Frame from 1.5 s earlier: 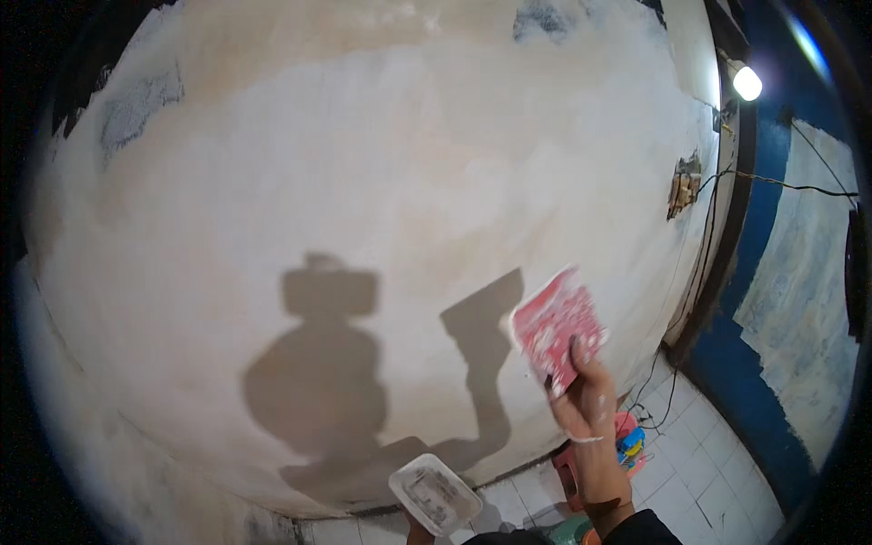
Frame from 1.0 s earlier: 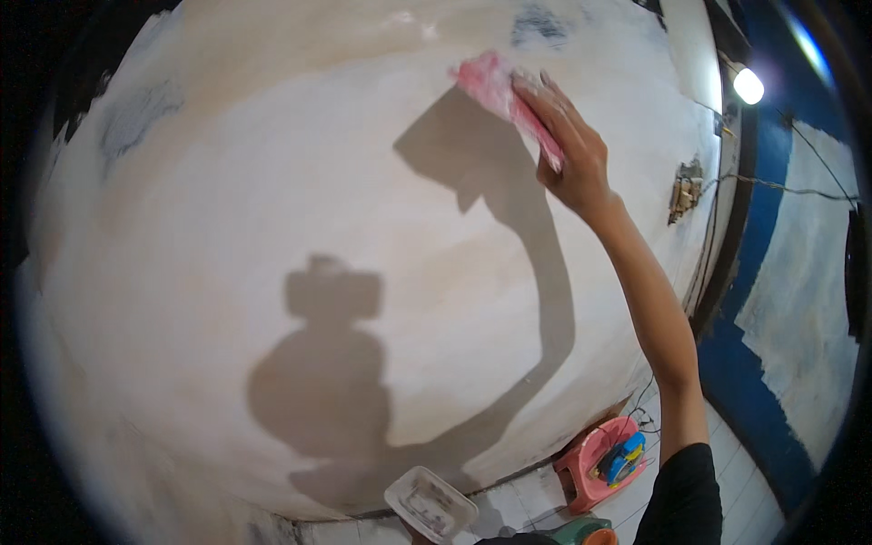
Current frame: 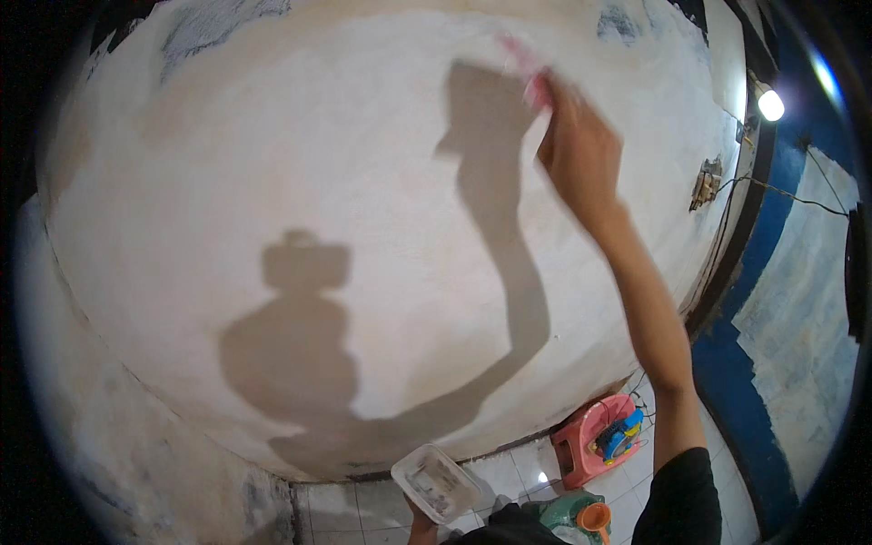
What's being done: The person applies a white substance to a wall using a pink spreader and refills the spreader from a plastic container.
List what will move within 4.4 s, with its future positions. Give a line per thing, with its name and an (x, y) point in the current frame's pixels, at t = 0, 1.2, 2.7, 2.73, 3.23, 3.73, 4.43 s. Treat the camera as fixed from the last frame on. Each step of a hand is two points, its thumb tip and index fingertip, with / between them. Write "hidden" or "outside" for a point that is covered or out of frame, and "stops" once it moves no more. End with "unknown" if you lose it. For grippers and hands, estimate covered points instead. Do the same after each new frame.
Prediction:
pink plastic spreader: (529, 75) (523, 48) (456, 152) (434, 182) (466, 110) (498, 191) (483, 264)
white rectangular plastic container: (436, 484) (423, 491) (409, 497) (405, 499) (409, 500) (414, 502) (425, 504)
left hand: (402, 481)/(423, 463) (387, 490)/(409, 473) (381, 496)/(397, 481) (380, 498)/(395, 482) unknown
right hand: (552, 123)/(541, 82) (537, 118)/(524, 65) (485, 191)/(469, 155) (477, 207)/(458, 171) (478, 161)/(466, 122) (501, 239)/(497, 202) (488, 311)/(476, 277)

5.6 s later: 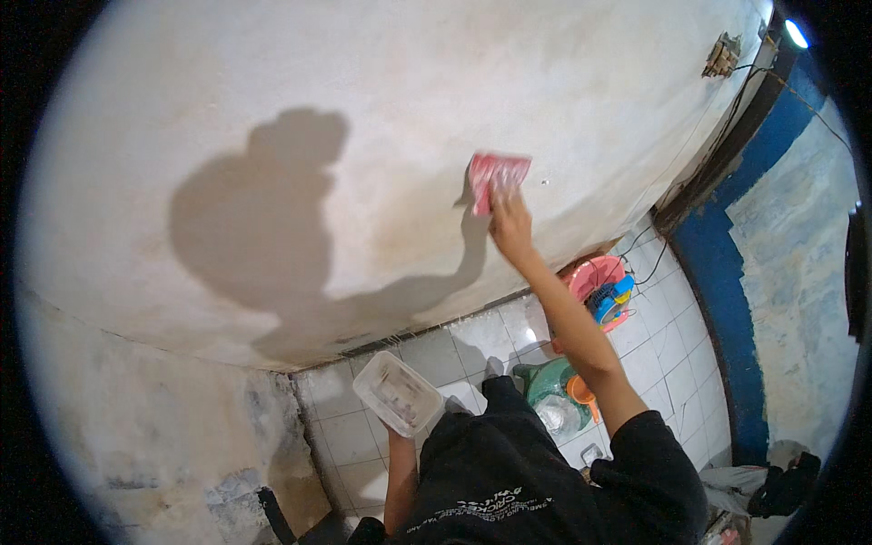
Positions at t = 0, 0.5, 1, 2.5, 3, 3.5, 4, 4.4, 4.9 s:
pink plastic spreader: (496, 178) (517, 267) (531, 242) (545, 227) (524, 236) (563, 213) (552, 213) (550, 232) (545, 237)
white rectangular plastic container: hidden hidden hidden (471, 362) (467, 369) (465, 365) (463, 369) (455, 378) (456, 381)
right hand: (500, 217)/(491, 185) (528, 252)/(521, 252) (538, 234)/(534, 230) (540, 235)/(538, 235) (526, 241)/(528, 239) (555, 227)/(554, 228) (553, 224)/(552, 224) (552, 242)/(552, 238) (549, 246)/(547, 243)

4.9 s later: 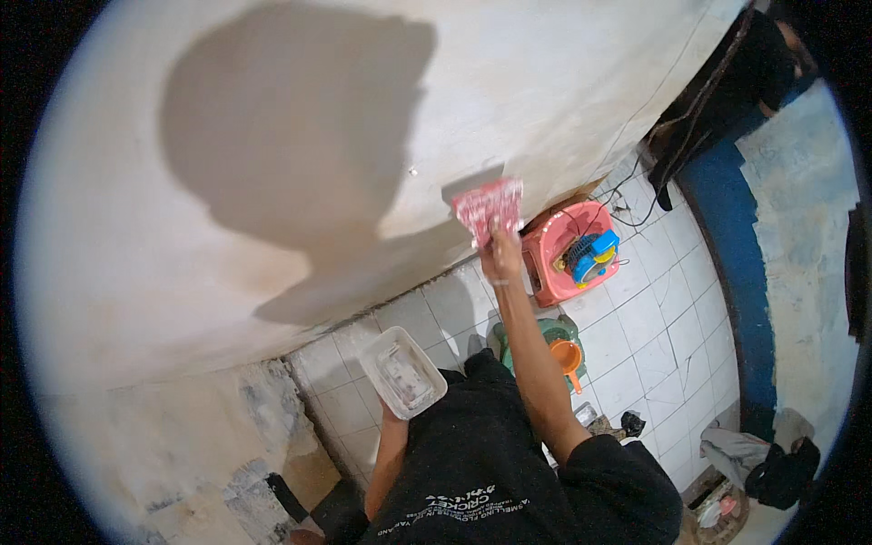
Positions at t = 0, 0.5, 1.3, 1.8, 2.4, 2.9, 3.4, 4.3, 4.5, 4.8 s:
pink plastic spreader: (488, 208) (503, 233) (495, 205) (523, 284) (424, 363) (478, 354) (508, 368) (581, 438) (588, 429) (583, 397)
white rectangular plastic container: (403, 372) hidden hidden (422, 355) (438, 357) (464, 351) (514, 365) (556, 448) (549, 443) (517, 426)
right hand: (492, 220)/(491, 216) (506, 230)/(505, 229) (515, 191)/(507, 195) (546, 290)/(543, 285) (435, 366)/(447, 360) (481, 354)/(493, 349) (526, 369)/(533, 364) (592, 440)/(596, 432) (601, 429)/(603, 422) (591, 402)/(592, 397)

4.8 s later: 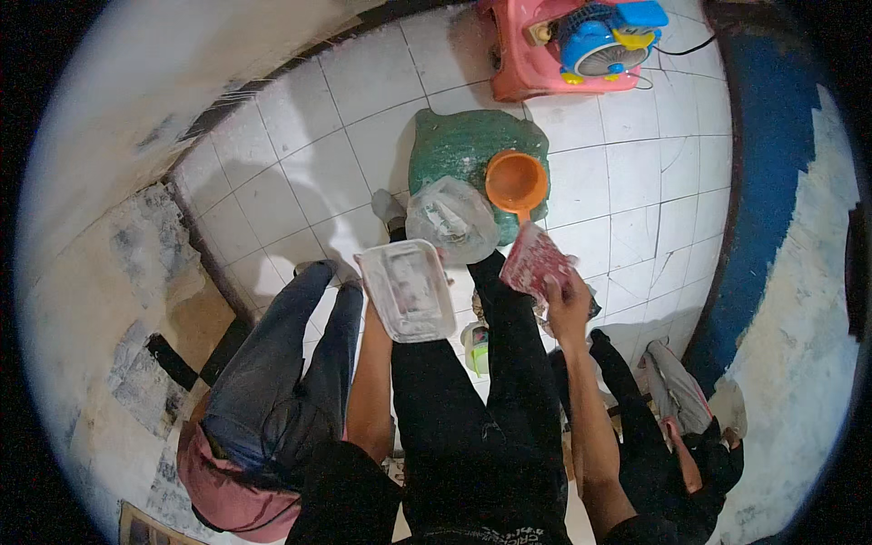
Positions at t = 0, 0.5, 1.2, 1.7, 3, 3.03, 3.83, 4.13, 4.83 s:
pink plastic spreader: (535, 263) (466, 224) (465, 239) (456, 230) (451, 223) (452, 224) (480, 245) (504, 245) (500, 188)
white rectangular plastic container: (407, 290) (386, 228) (397, 214) hidden (392, 222) (390, 222) (396, 177) hidden hidden
left hand: (364, 255)/(422, 249) (342, 200)/(375, 198) (385, 161)/(405, 183) unknown
right hand: (547, 278)/(550, 269) (472, 238)/(474, 233) (473, 255)/(475, 246) (461, 248)/(460, 243) (453, 231)/(464, 225) (453, 231)/(465, 225) (493, 258)/(499, 247) (517, 256)/(522, 248) (502, 205)/(514, 188)

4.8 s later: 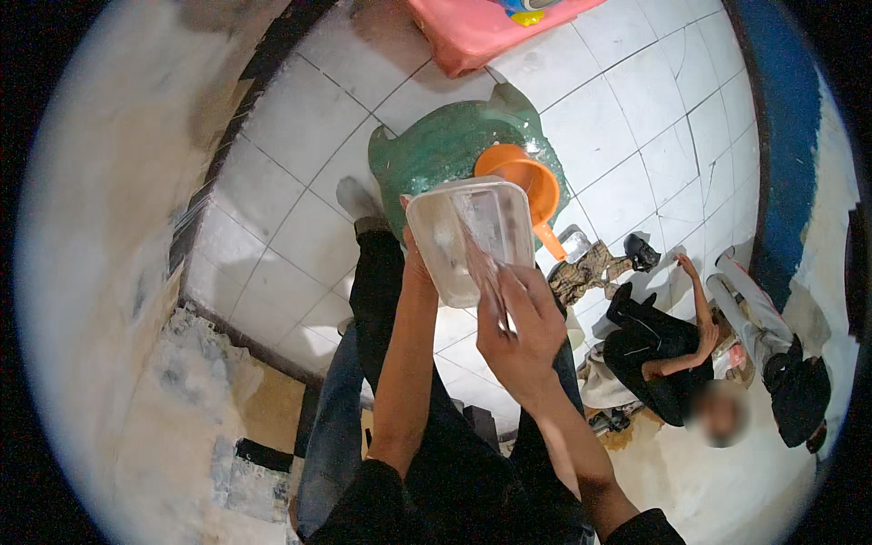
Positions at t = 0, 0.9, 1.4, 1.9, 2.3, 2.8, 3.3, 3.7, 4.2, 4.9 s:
pink plastic spreader: (484, 272) (415, 225) (464, 184) (517, 171) (522, 173) (524, 186) (429, 213) (426, 258) (516, 256) hidden
white rectangular plastic container: hidden (394, 229) (443, 187) (490, 176) (497, 178) (502, 188) (407, 219) (404, 262) (477, 269) outside
orange water dipper: (525, 184) (515, 191) (580, 205) (629, 210) (627, 210) (633, 196) (558, 188) (517, 193) (521, 203) (521, 203)
right hand: (496, 293)/(502, 270) (544, 215)/(540, 236) (569, 263)/(565, 268) (611, 268)/(608, 283) (608, 268)/(607, 286) (613, 259)/(611, 279) (574, 224)/(569, 249) (537, 220)/(537, 241) (638, 306)/(661, 259) unknown

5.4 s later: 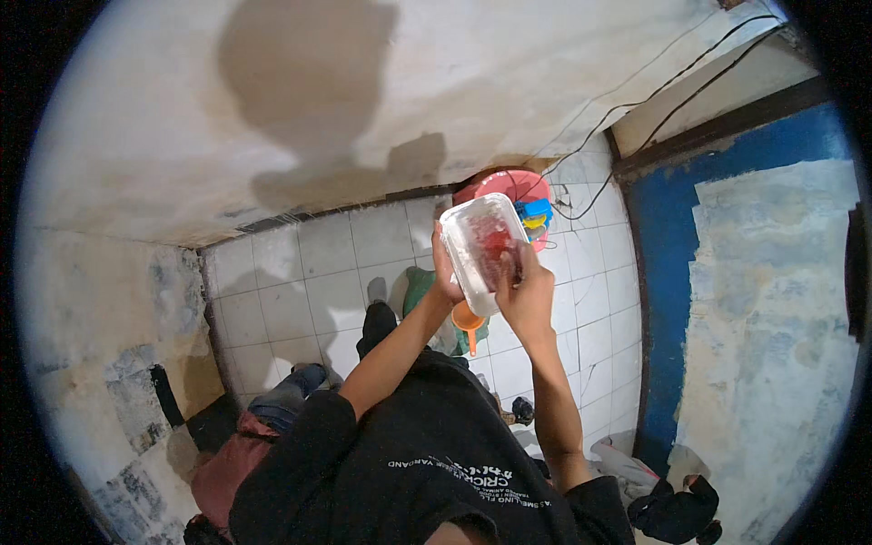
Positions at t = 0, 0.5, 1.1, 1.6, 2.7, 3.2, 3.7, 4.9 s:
pink plastic spreader: (496, 251) (485, 245) (478, 249) (500, 249) (517, 248) (480, 186) (467, 163) (427, 154)
white rectangular plastic container: (486, 252) (478, 246) (475, 251) (489, 249) (510, 252) (479, 191) (461, 176) (428, 171)
left hand: (434, 220)/(492, 210) (424, 216)/(486, 208) (417, 223)/(479, 211) (439, 215)/(499, 211) (460, 220)/(516, 213) (424, 164)/(484, 156) (405, 151)/(461, 134) (362, 160)/(421, 137)
right hand: (512, 259)/(517, 246) (501, 250)/(503, 243) (493, 260)/(496, 252) (511, 262)/(517, 251) (523, 260)/(530, 255) (493, 198)/(497, 188) (479, 173)/(484, 167) (433, 166)/(436, 154)

